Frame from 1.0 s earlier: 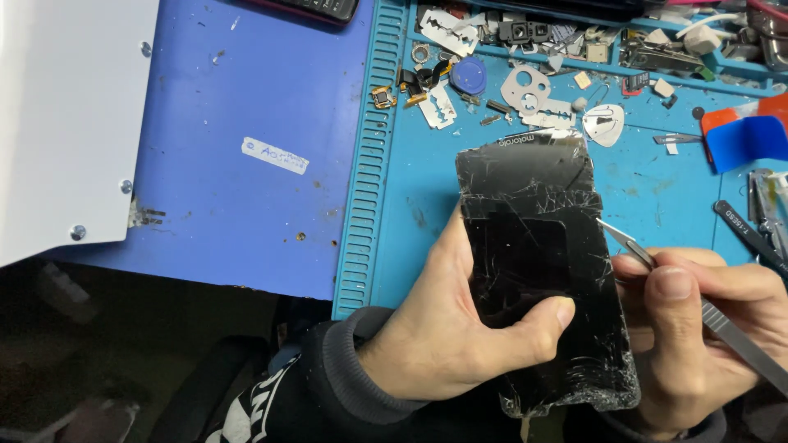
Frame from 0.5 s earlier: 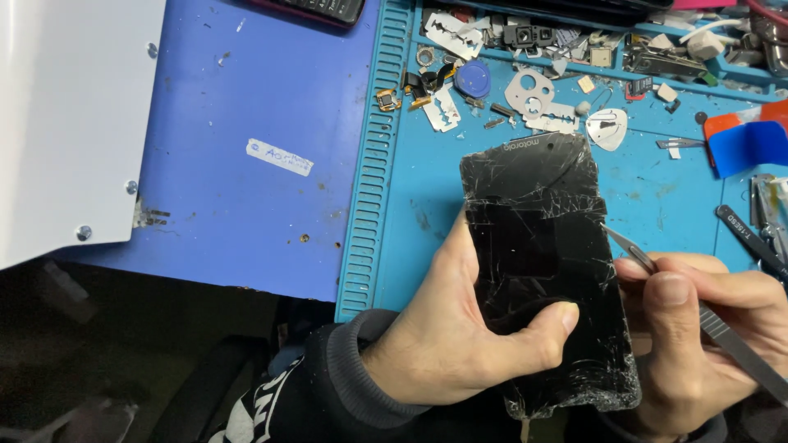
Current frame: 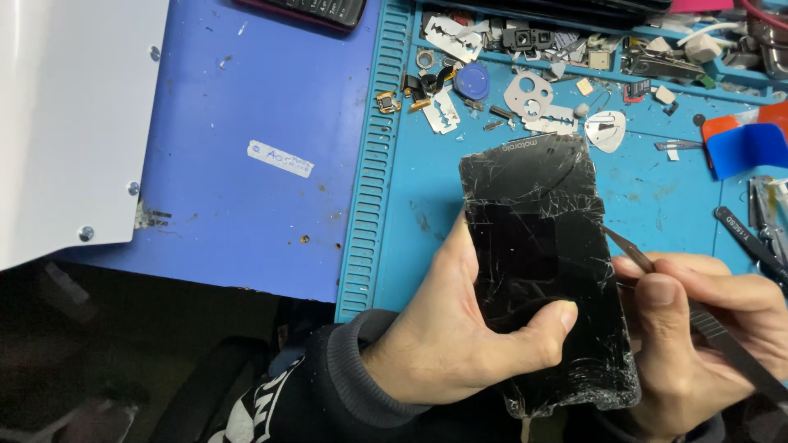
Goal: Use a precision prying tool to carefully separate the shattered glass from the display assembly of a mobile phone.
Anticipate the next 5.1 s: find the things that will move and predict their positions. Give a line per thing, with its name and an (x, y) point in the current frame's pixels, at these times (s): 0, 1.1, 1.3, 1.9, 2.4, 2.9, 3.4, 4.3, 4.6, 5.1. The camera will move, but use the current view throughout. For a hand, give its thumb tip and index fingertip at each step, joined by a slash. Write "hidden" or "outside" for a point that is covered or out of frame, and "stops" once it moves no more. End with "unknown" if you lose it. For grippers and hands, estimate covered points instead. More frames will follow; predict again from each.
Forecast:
shattered black Motorola phone screen: (549, 273) (486, 353) (498, 312) (535, 266) stops
metal scalpel: (699, 316) (601, 384) (642, 340) (705, 297) (682, 308) (682, 308) (701, 311) (681, 313) (679, 315) (699, 316)
left hand: (557, 319)/(558, 202) (494, 387)/(485, 292) (511, 338)/(497, 243) (547, 312)/(541, 194) (550, 304)/(537, 187) (550, 300)/(532, 180) (544, 308)/(532, 185) (548, 303)/(534, 180) (546, 303)/(535, 191) (542, 303)/(529, 189)
right hand: (652, 284)/(688, 286) (571, 375)/(589, 376) (593, 311)/(614, 305) (672, 279)/(684, 255) (638, 279)/(653, 270) (632, 273)/(657, 273) (663, 270)/(693, 262) (633, 275)/(657, 278) (625, 273)/(654, 275) (663, 277)/(687, 266)

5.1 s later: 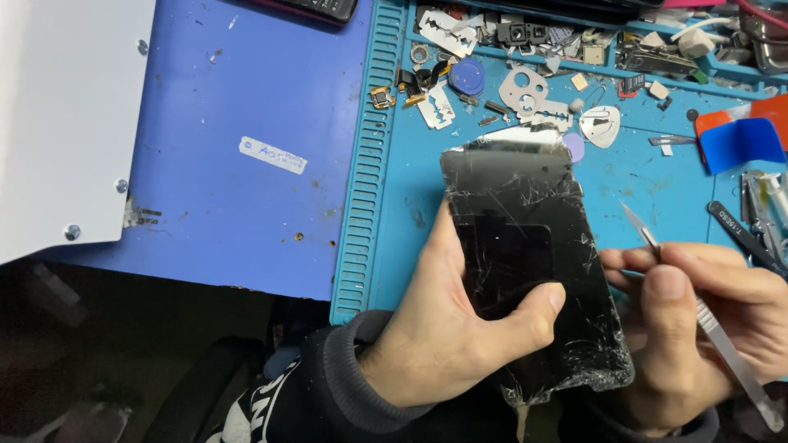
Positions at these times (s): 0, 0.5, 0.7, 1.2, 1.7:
shattered black Motorola phone screen: (536, 261) (523, 247) (526, 249) (534, 259) (536, 265)
metal scalpel: (702, 313) (672, 319) (685, 301) (696, 298) (711, 288)
left hand: (545, 303)/(531, 185) (546, 291)/(520, 167) (551, 288)/(519, 159) (549, 297)/(533, 172) (550, 304)/(542, 183)
right hand: (665, 274)/(689, 262) (608, 292)/(627, 281) (630, 260)/(645, 259) (657, 259)/(672, 263) (679, 280)/(687, 244)

